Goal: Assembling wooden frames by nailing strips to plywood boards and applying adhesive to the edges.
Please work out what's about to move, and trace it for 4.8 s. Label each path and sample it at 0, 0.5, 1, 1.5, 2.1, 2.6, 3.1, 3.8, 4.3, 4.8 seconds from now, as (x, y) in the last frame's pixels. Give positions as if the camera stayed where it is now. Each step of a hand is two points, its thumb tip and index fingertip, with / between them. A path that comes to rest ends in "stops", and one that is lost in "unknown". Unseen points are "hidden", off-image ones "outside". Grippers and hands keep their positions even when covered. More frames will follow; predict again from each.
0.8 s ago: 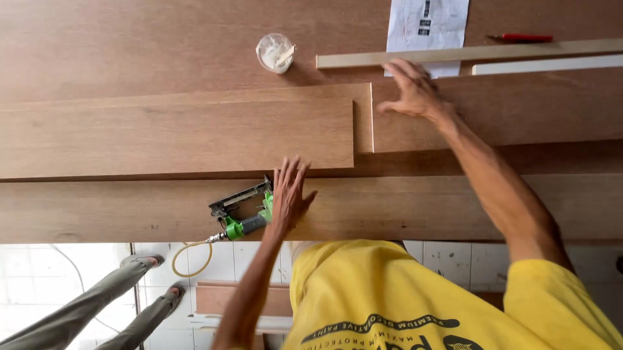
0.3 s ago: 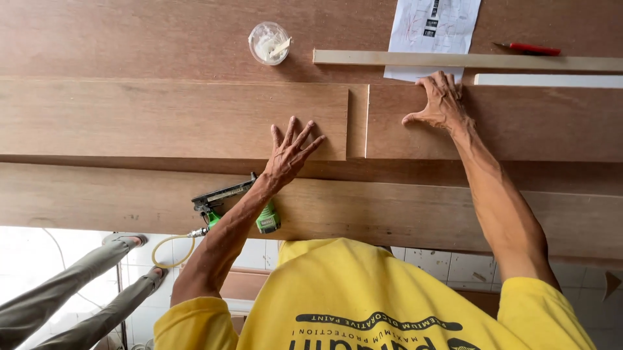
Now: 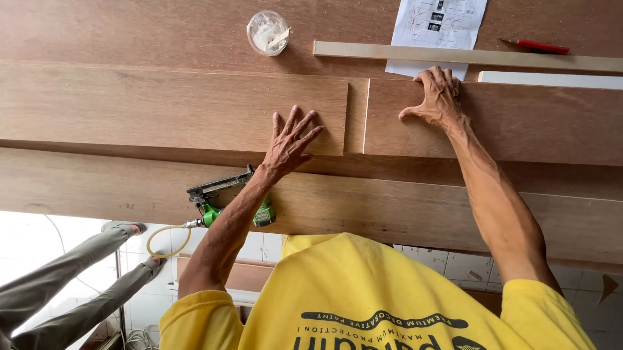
reddish-brown plywood board: (494, 121) (482, 122) (477, 120) (479, 119) (473, 116) (468, 116) (467, 113) (471, 114) (464, 111) (454, 125)
light brown plywood board: (175, 110) (183, 109) (185, 106) (190, 103) (190, 98) (194, 97) (201, 96) (196, 95) (198, 97) (198, 103)
left hand: (308, 159)/(324, 127) (335, 163)/(336, 114) (335, 157)/(338, 110) (347, 102)/(348, 73) (357, 102)/(351, 71) (353, 101)/(351, 75) (353, 101)/(350, 74) (353, 104)/(356, 61) (353, 100)/(360, 79) (354, 103)/(359, 70)
right hand: (401, 117)/(416, 81) (379, 122)/(400, 83) (379, 121)/(399, 81) (426, 144)/(433, 157) (425, 141)/(423, 149) (424, 141)/(425, 150) (424, 142)/(426, 150) (424, 140)/(422, 148) (380, 152)/(392, 152) (342, 151)/(354, 139)

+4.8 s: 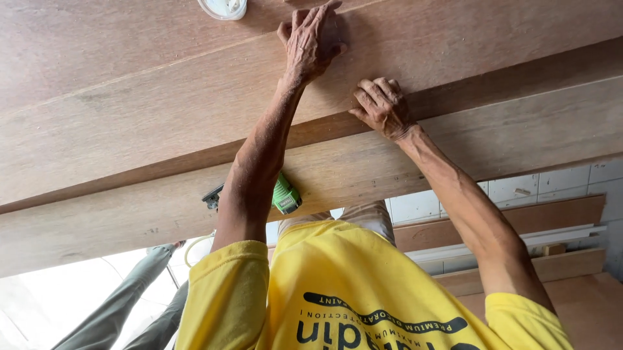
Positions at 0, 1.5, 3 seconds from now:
reddish-brown plywood board: (483, 32) outside outside
light brown plywood board: (171, 110) (170, 77) (170, 77)
left hand: (345, 50)/(340, 6) (343, 40)/(316, 18) (346, 14)/outside
right hand: (348, 111)/(358, 92) outside (361, 101)/(361, 60)

